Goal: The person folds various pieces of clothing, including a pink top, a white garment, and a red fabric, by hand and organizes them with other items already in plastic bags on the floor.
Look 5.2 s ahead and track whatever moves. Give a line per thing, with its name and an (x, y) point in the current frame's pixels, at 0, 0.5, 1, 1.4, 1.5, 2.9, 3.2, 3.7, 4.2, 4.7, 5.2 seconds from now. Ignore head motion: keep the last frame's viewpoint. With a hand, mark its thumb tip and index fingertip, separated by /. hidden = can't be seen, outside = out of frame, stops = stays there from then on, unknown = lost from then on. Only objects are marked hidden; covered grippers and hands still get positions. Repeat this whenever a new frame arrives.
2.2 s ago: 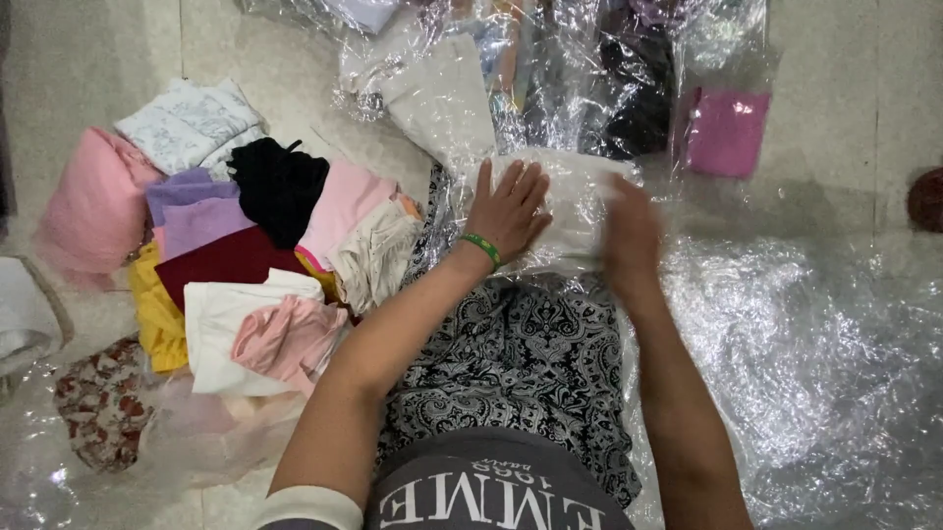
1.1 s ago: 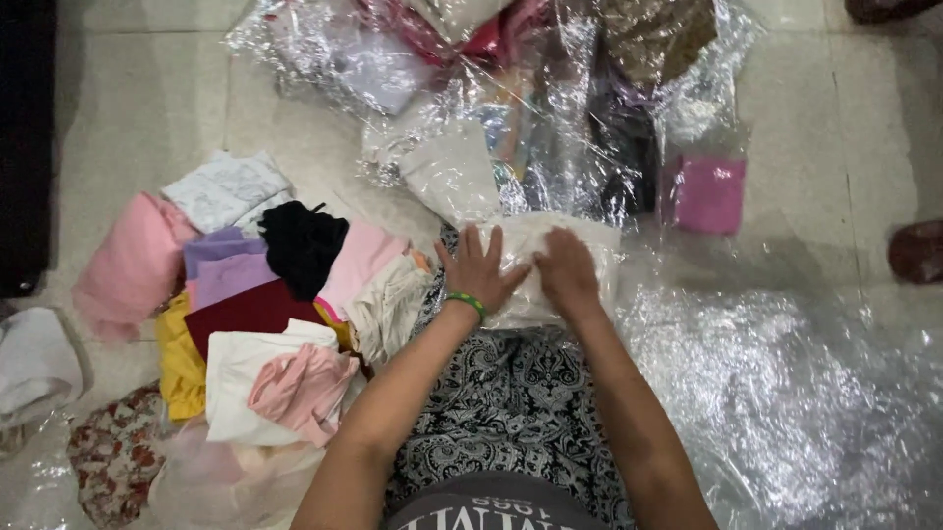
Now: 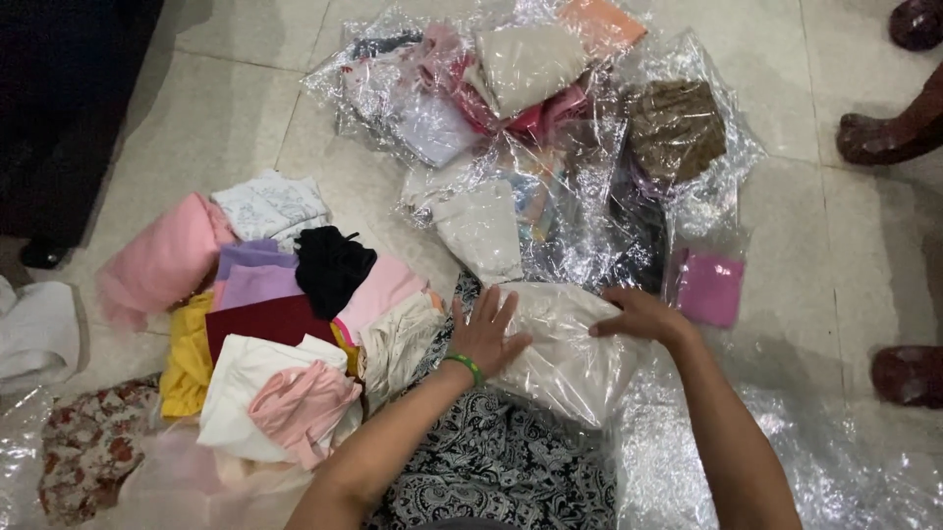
cream garment in clear bag: (564, 350) (674, 26) hidden hidden hidden hidden hidden hidden hidden hidden hidden
small pink patterned garment: (304, 408) (304, 408) (304, 408) (304, 408) (304, 408) (549, 297) (531, 332) (499, 319) (491, 319) stops
clear plastic bag: hidden hidden hidden hidden hidden hidden hidden hidden (742, 485) (761, 484) (695, 411)
left hand: (534, 337)/(515, 297) (519, 346)/(514, 312) (541, 358)/(547, 345) (534, 351)/(540, 350) (535, 351)/(540, 343) (477, 299)/(481, 311) (462, 352)/(454, 347) (468, 361)/(468, 348) (484, 375)/(481, 364) (520, 411)/(518, 399) (560, 354)/(558, 343)
right hand: (593, 335)/(598, 313) (677, 85)/(723, 62) (530, 309)/(521, 316) (563, 312)/(548, 307) (564, 308)/(547, 304) (612, 318)/(586, 303) (607, 363)/(582, 346) (470, 357)/(462, 340) (658, 411)/(662, 420) (656, 416)/(657, 415) (624, 415)/(619, 414)

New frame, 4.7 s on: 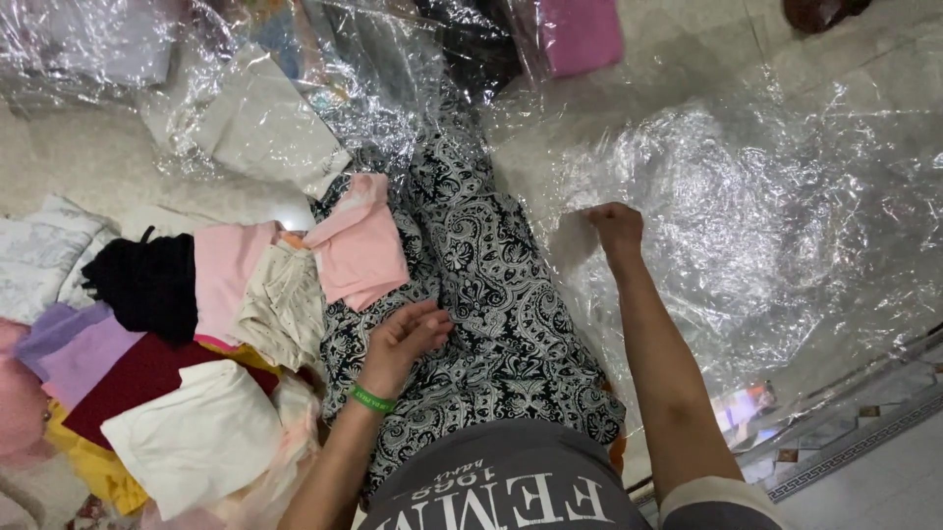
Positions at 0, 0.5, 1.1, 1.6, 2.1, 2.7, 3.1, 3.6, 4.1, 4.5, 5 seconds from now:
small pink patterned garment: (358, 244) (358, 244) (358, 244) (358, 244) (358, 244) (346, 260) (375, 252) (300, 221) (270, 220) stops
clear plastic bag: (700, 221) (593, 223) (481, 222) (404, 240) (212, 215) (128, 298) (135, 279) (380, 182) (409, 227) (415, 218) (404, 229)
left hand: (436, 320)/(434, 303) (432, 249)/(434, 230) (437, 239)/(469, 228) (367, 288)/(277, 267) (165, 276)/(174, 266) (212, 279)/(182, 252) (219, 277)/(187, 244) (461, 354)/(481, 314) (398, 327)/(390, 294) (360, 260)/(342, 260) (295, 296)/(299, 270)
right hand: (587, 215)/(588, 213) (528, 269)/(523, 270) (445, 285)/(485, 216) (491, 267)/(479, 235) (392, 243)/(377, 199) (398, 261)/(344, 267) (420, 229)/(396, 196) (356, 154)/(334, 143) (485, 363)/(473, 370) (534, 217)/(530, 204) (561, 230)/(535, 200)

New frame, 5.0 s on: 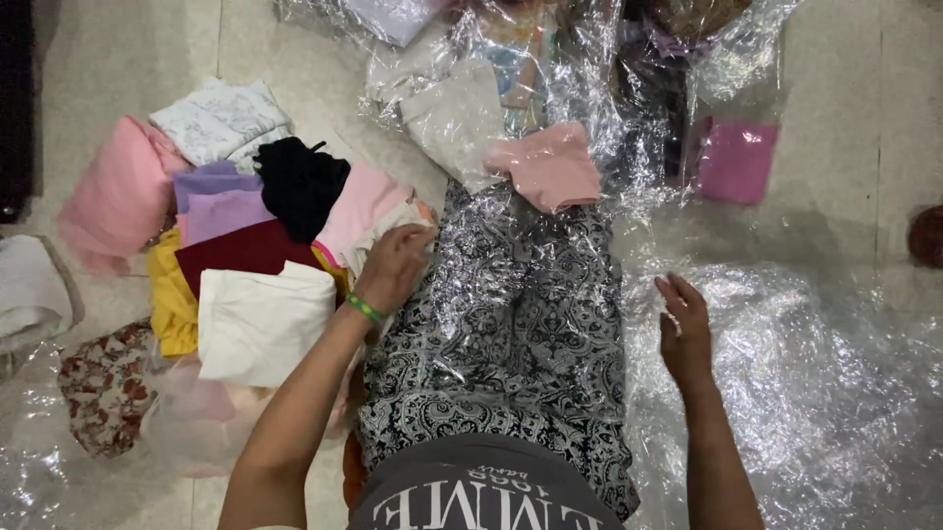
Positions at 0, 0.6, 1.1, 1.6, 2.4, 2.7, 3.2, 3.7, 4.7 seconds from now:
small pink patterned garment: (548, 166) (548, 166) (549, 194) (547, 187) (551, 211) (555, 212) (512, 240) outside hidden
clear plastic bag: (538, 243) (546, 215) (555, 226) (547, 217) (546, 212) (555, 212) (521, 252) outside hidden
white folded garment: (265, 324) (265, 324) (265, 324) (265, 324) (265, 324) (265, 324) (265, 324) (265, 324) (265, 288)
left hand: (424, 250)/(436, 232) (462, 231)/(460, 248) (539, 227)/(543, 188) (536, 231)/(532, 201) (500, 183)/(461, 167) (497, 183)/(491, 184) (448, 224)/(469, 226) outside (278, 294)/(217, 289)
right hand: (665, 313)/(659, 276) (664, 267)/(646, 297) (643, 273)/(644, 297) (531, 217)/(540, 191) (629, 211)/(632, 211) (654, 208)/(661, 207) (628, 209)/(621, 202) (655, 207)/(644, 193) (441, 297)/(423, 300)

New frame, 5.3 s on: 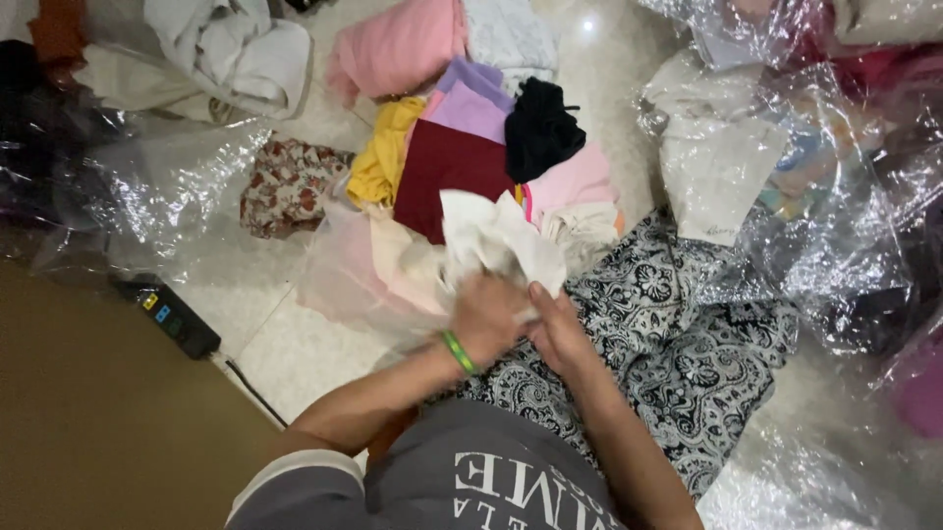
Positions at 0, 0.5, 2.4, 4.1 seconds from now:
white folded garment: (501, 250) (500, 277) (715, 254) (607, 271)
left hand: (529, 302)/(527, 299) (461, 218)/(457, 202) (602, 215)/(609, 195) (628, 364)/(654, 327)

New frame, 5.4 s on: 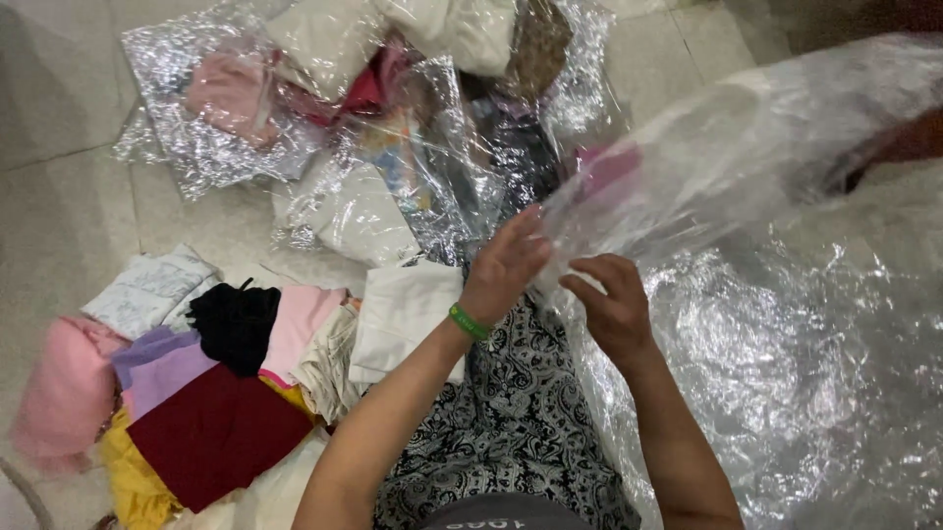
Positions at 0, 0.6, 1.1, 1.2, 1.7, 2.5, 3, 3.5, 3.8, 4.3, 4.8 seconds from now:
clear plastic bag: (722, 155) (713, 278) (726, 259) (663, 242) (487, 245) (499, 248) (517, 248) (520, 243) (529, 230) (494, 242) (454, 224)
left hand: (556, 253)/(538, 213) (519, 237)/(510, 256) (614, 343)/(603, 301) (567, 314)/(571, 276) (465, 280)/(475, 282) (467, 271)/(472, 275) (493, 274)/(474, 260) (497, 278)/(476, 257) (506, 286)/(494, 273) (486, 334)/(493, 325) (340, 214)/(354, 231)
right hand: (571, 278)/(563, 274) (676, 276)/(653, 269) (720, 293)/(717, 269) (669, 282)/(651, 268) (493, 296)/(484, 282) (497, 296)/(505, 272) (491, 312)/(499, 288) (483, 305)/(489, 294) (488, 298)/(499, 273) (508, 331)/(504, 327) (599, 335)/(650, 282)

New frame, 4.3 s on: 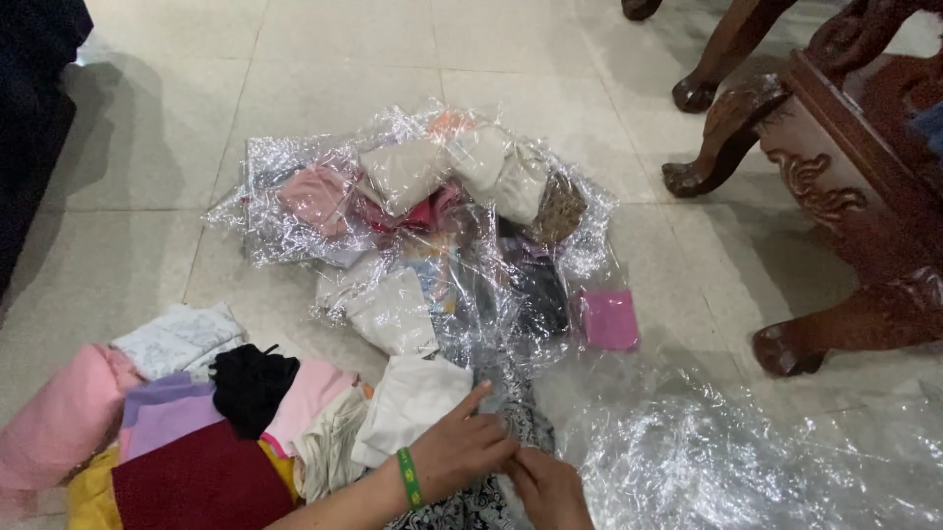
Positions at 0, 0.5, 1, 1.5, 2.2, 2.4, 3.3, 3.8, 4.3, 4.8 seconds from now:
clear plastic bag: (516, 375) (490, 353) (513, 324) (430, 240) (445, 290) (442, 291) (457, 291) (155, 363) (285, 367) (320, 316)
left hand: (500, 462)/(510, 453) (398, 326)/(403, 343) (378, 298)/(378, 311) (395, 328)/(399, 332) (415, 342)/(413, 327) (424, 344)/(426, 328) (455, 388)/(457, 359) (299, 417)/(295, 391) (302, 367)/(307, 351) (303, 354)/(309, 334)
right hand: (514, 466)/(509, 462) (607, 482)/(657, 437) (682, 334)/(682, 330) (403, 362)/(427, 316) (446, 350)/(441, 338) (436, 361)/(429, 346) (427, 365)/(427, 357) (350, 372)/(308, 365) (395, 388)/(377, 390) (423, 391)/(448, 388)

